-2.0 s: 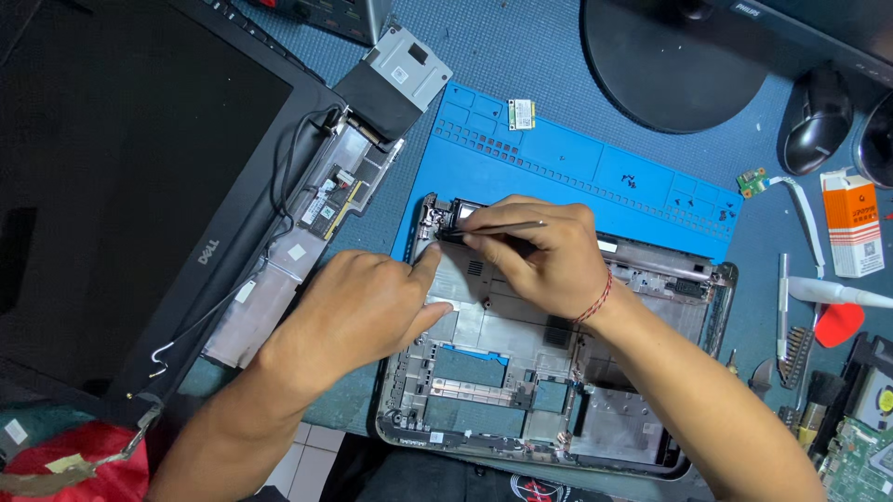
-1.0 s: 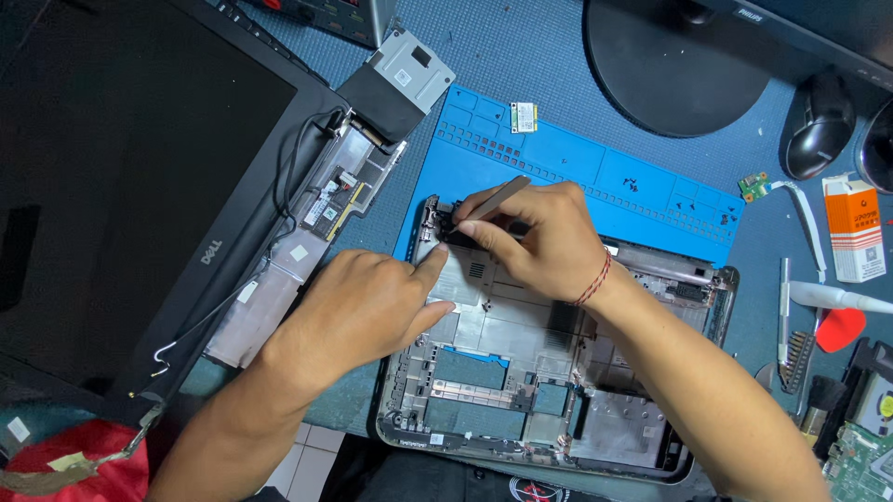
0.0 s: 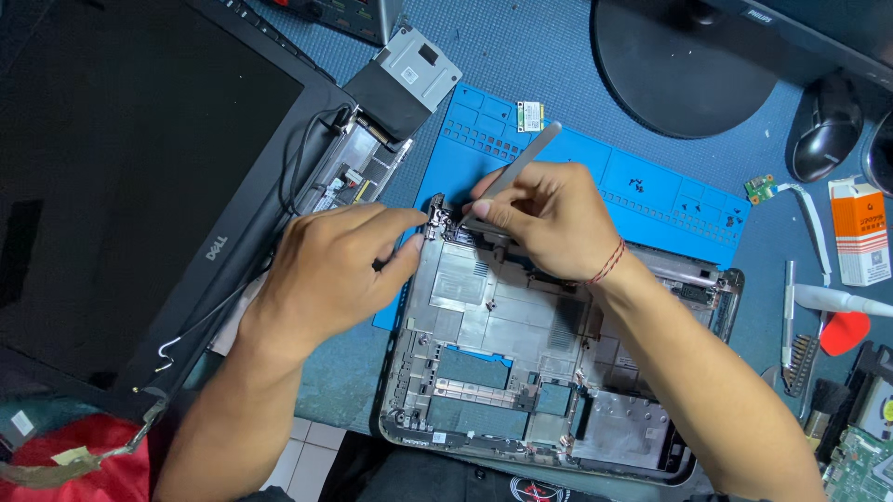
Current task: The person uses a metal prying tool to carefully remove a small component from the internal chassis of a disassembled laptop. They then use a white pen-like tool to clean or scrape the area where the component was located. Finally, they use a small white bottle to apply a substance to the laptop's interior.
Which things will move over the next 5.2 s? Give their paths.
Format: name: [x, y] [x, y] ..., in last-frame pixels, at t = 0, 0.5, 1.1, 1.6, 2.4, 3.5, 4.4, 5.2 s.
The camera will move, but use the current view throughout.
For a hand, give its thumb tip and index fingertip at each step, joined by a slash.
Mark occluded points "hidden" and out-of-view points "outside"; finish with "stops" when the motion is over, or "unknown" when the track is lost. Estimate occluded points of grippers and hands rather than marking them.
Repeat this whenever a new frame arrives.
metal tweezers: [511, 172] [493, 196] [490, 198] [491, 196] [525, 161] [528, 189] [474, 246] [471, 239]
left hand: [422, 237]/[421, 226] [432, 242]/[427, 235] [432, 252]/[427, 241] [429, 255]/[427, 243] [440, 232]/[440, 224] [434, 217]/[436, 201] [428, 237]/[434, 194] [433, 251]/[436, 190]
right hand: [469, 200]/[473, 203] [466, 214]/[464, 212] [467, 215]/[463, 215] [466, 215]/[462, 216] [486, 188]/[486, 178] [478, 211]/[485, 192] [462, 248]/[447, 247] [463, 244]/[455, 244]

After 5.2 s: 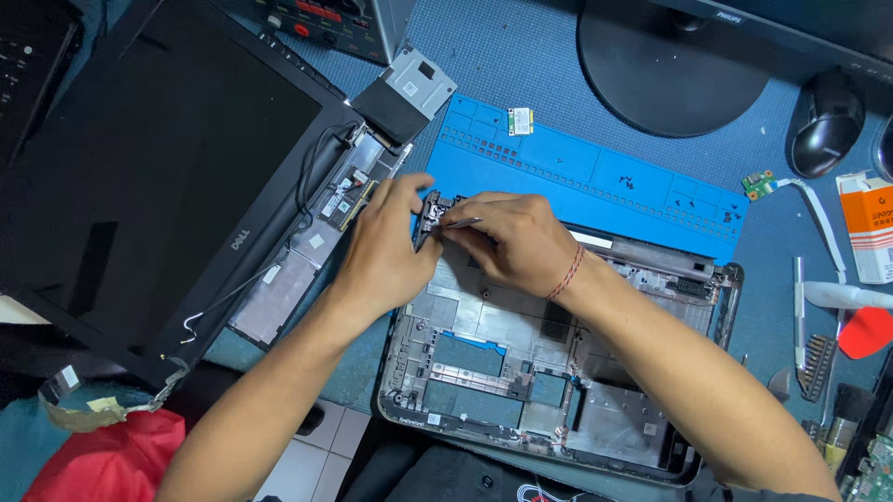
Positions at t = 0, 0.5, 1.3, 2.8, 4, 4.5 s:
metal tweezers: [456, 224] [455, 220] [455, 217] [456, 211] [457, 204] [563, 118]
left hand: [425, 237]/[428, 184] [424, 235]/[437, 221] [435, 245]/[431, 250] [439, 245]/[435, 245] [439, 250]/[438, 247] [445, 252]/[443, 240]
right hand: [451, 229]/[441, 228] [447, 228]/[440, 224] [450, 226]/[443, 229] [449, 218]/[442, 222] [451, 216]/[451, 223] [528, 143]/[522, 129]

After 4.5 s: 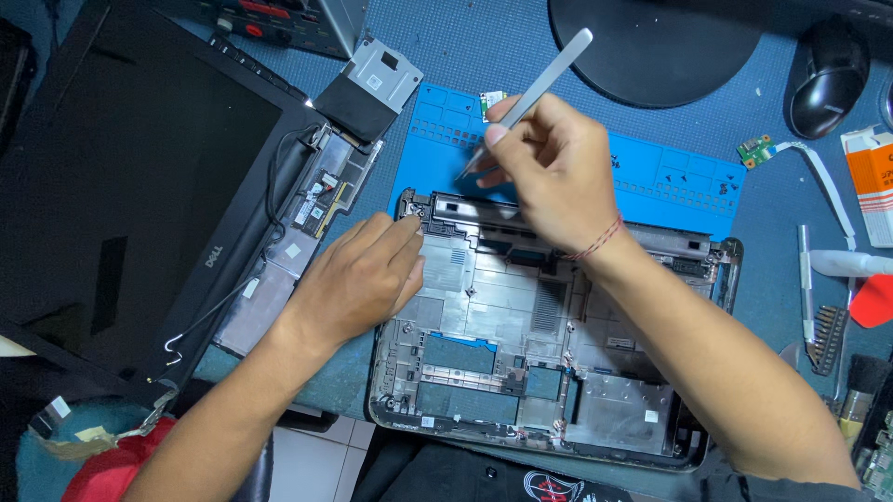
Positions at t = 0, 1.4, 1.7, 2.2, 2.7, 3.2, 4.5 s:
metal tweezers: [527, 100] [461, 199] [463, 196] [460, 195] [454, 201] [449, 205] [453, 229]
left hand: [420, 252]/[418, 238] [425, 257]/[420, 239] [424, 255]/[421, 238] [417, 255]/[420, 237] [415, 258]/[418, 237] [416, 261]/[416, 240] [382, 172]/[393, 164]
right hand: [491, 131]/[485, 116] [443, 211]/[434, 211] [445, 208]/[438, 209] [444, 212]/[441, 216] [434, 214]/[434, 218] [432, 216]/[427, 215] [429, 233]/[422, 233]

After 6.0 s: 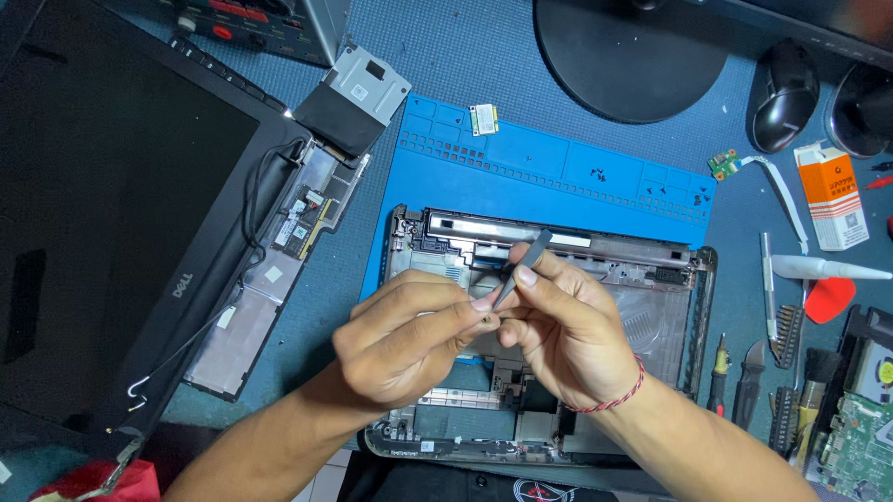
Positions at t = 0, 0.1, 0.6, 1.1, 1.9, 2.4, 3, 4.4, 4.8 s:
metal tweezers: [522, 268] [544, 254] [540, 271] [736, 348] stops
silver craft knife: [769, 287] [769, 287] [769, 287] [769, 287] [780, 337] [643, 427] [668, 439] [668, 459] [673, 457]
tiny brass threaded insert: [487, 318] [487, 309] [525, 308] [557, 308] [566, 309] [571, 337] [573, 358] [582, 375] [579, 373]
left hand: [491, 309]/[488, 312] [489, 302]/[493, 304] [522, 327]/[534, 321] [551, 314]/[547, 307] [565, 314]/[566, 304] [575, 350]/[571, 337] [572, 373]/[564, 356] [584, 390]/[579, 374] [582, 387]/[578, 372]
right hand: [526, 273]/[506, 256] [551, 256]/[529, 231] [545, 293]/[536, 269] [581, 237]/[603, 248] [715, 346]/[724, 333] [604, 420]/[618, 395] [611, 404]/[618, 392] [648, 443]/[613, 412] [651, 444]/[617, 409]

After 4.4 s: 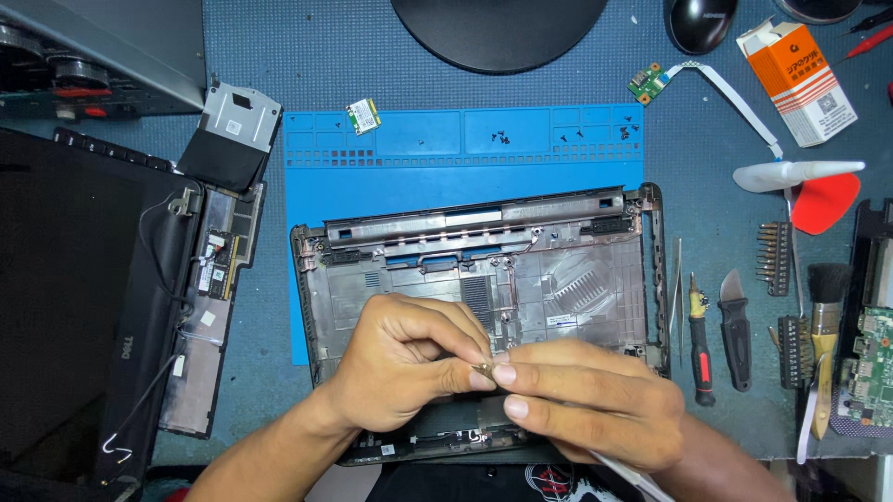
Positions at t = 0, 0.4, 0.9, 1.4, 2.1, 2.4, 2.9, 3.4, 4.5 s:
silver craft knife: [582, 442] [584, 442] [577, 448] [579, 457] [557, 448] [575, 449] [573, 439] [573, 445] [577, 433]
tiny brass threaded insert: [486, 367] [484, 365] [483, 367] [481, 377] [480, 353] [484, 357] [483, 352] [481, 355] [483, 347]
left hand: [489, 382]/[483, 367] [489, 379]/[483, 363] [490, 379]/[482, 366] [490, 390]/[481, 375] [488, 360]/[483, 354] [486, 367]/[476, 355] [476, 345]/[481, 342] [482, 356]/[481, 346] [478, 346]/[482, 340]
right hand: [546, 432]/[511, 403] [545, 433]/[511, 400] [533, 434]/[502, 402] [538, 439]/[504, 413] [516, 415]/[493, 386] [533, 418]/[528, 397] [522, 396]/[518, 387] [521, 394]/[517, 390] [518, 389]/[517, 381]

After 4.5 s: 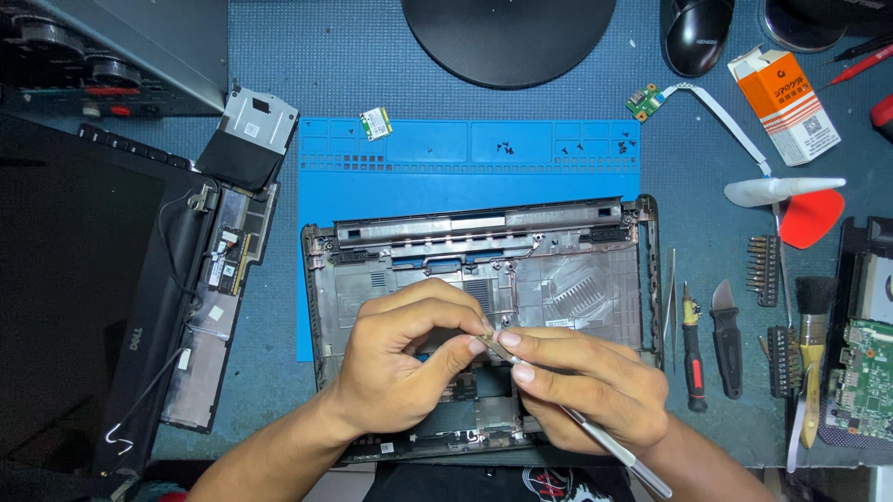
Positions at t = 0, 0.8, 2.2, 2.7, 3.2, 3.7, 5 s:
silver craft knife: [575, 414] [584, 416] [602, 403] [596, 402] [589, 403] [583, 447] [586, 442]
tiny brass threaded insert: [487, 337] [490, 341] [511, 363] [512, 377] [505, 376] [494, 372] [494, 377]
left hand: [482, 336]/[485, 331] [489, 344]/[490, 335] [501, 393]/[508, 374] [506, 395]/[508, 387] [503, 387]/[504, 383] [496, 376]/[494, 365] [491, 375]/[492, 371]
right hand: [518, 380]/[518, 371] [522, 382]/[526, 374] [514, 377]/[513, 365] [510, 387]/[510, 381] [524, 388]/[506, 375] [519, 405]/[529, 396] [524, 404]/[530, 394]

